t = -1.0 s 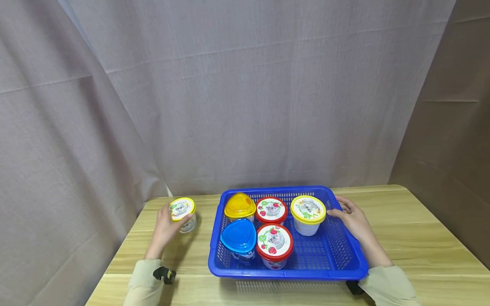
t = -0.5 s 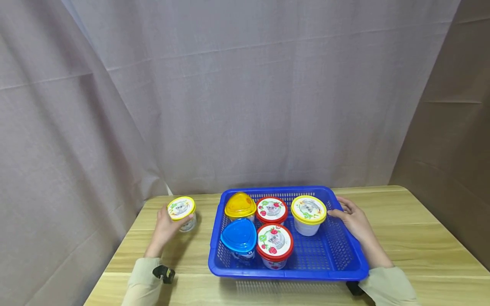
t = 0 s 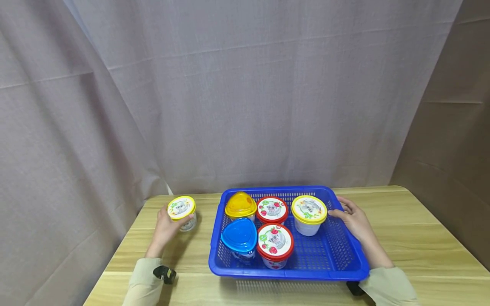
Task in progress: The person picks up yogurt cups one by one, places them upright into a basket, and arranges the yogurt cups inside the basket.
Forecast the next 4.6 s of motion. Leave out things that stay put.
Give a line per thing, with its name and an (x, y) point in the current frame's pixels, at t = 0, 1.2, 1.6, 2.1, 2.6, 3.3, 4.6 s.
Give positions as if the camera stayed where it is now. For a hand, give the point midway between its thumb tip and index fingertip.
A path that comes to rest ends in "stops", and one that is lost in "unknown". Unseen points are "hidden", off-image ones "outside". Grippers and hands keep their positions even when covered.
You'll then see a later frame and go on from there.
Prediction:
white yogurt cup with round yellow-rimmed lid: (183, 212) (182, 215) (182, 214) (184, 210) (188, 199) (210, 192) (262, 198)
left hand: (190, 210) (189, 212) (188, 210) (191, 206) (195, 196) (216, 189) (267, 194)

